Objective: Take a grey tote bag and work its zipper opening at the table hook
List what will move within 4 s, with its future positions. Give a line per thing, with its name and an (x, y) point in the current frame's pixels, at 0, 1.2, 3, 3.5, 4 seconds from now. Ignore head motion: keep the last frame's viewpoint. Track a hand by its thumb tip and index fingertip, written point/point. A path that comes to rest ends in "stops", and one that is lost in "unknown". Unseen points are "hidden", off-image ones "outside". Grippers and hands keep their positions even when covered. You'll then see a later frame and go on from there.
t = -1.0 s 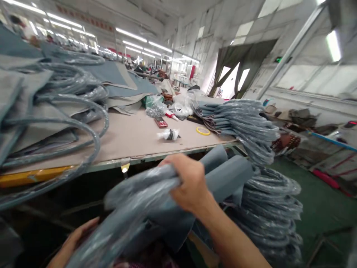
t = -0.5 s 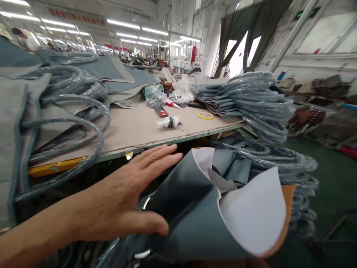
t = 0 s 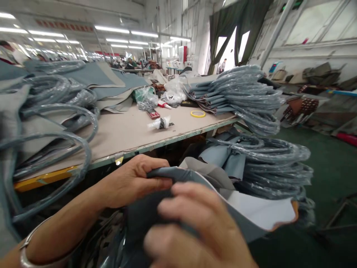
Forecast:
grey-blue tote bag with plastic-wrapped handles: (190, 201) (156, 221) (195, 207) outside outside
left hand: (175, 184)/(161, 190) (154, 192)/(150, 192) (119, 249)/(121, 221) outside (99, 263)/(99, 255)
right hand: (159, 239)/(165, 199) (173, 191)/(176, 182) unknown

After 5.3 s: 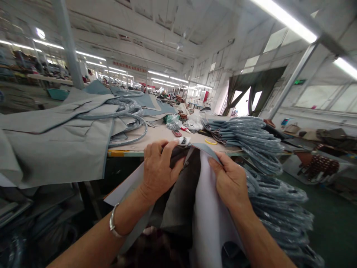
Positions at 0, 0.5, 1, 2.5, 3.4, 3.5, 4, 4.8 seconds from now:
grey-blue tote bag with plastic-wrapped handles: (187, 201) (193, 204) (189, 213) (171, 193) (164, 189) (162, 190) (158, 199) (150, 214)
left hand: (180, 155)/(175, 141) (182, 148)/(178, 156) (193, 152)/(192, 150) (177, 171)/(171, 175) (171, 163)/(167, 169) (170, 162)/(167, 169) (162, 175)/(159, 184) (147, 158)/(144, 164)
right hand: (210, 156)/(204, 151) (215, 144)/(211, 137) (185, 178)/(171, 186) (200, 161)/(196, 147) (172, 165)/(173, 164) (171, 165)/(171, 165) (165, 177)/(165, 176) (187, 166)/(186, 167)

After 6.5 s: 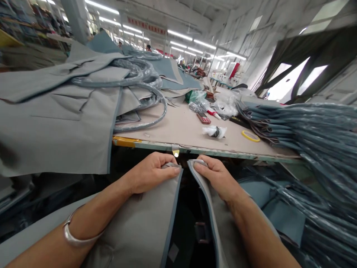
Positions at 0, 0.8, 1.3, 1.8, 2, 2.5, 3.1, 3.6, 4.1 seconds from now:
grey-blue tote bag with plastic-wrapped handles: (167, 227) (165, 184) (166, 183) (167, 180) (167, 179) (167, 179) (167, 177) (169, 175) (169, 173)
left hand: (183, 172)/(174, 177) (174, 157)/(168, 163) (175, 156)/(169, 161) (175, 155)/(169, 161) (175, 155)/(168, 161) (175, 155)/(168, 162) (175, 154)/(169, 159) (176, 150)/(170, 157) (174, 153)/(170, 159)
right hand: (192, 164)/(199, 173) (181, 157)/(188, 165) (181, 156)/(187, 164) (182, 156)/(187, 163) (181, 155)/(185, 162) (179, 155)/(183, 164) (179, 153)/(182, 161) stops

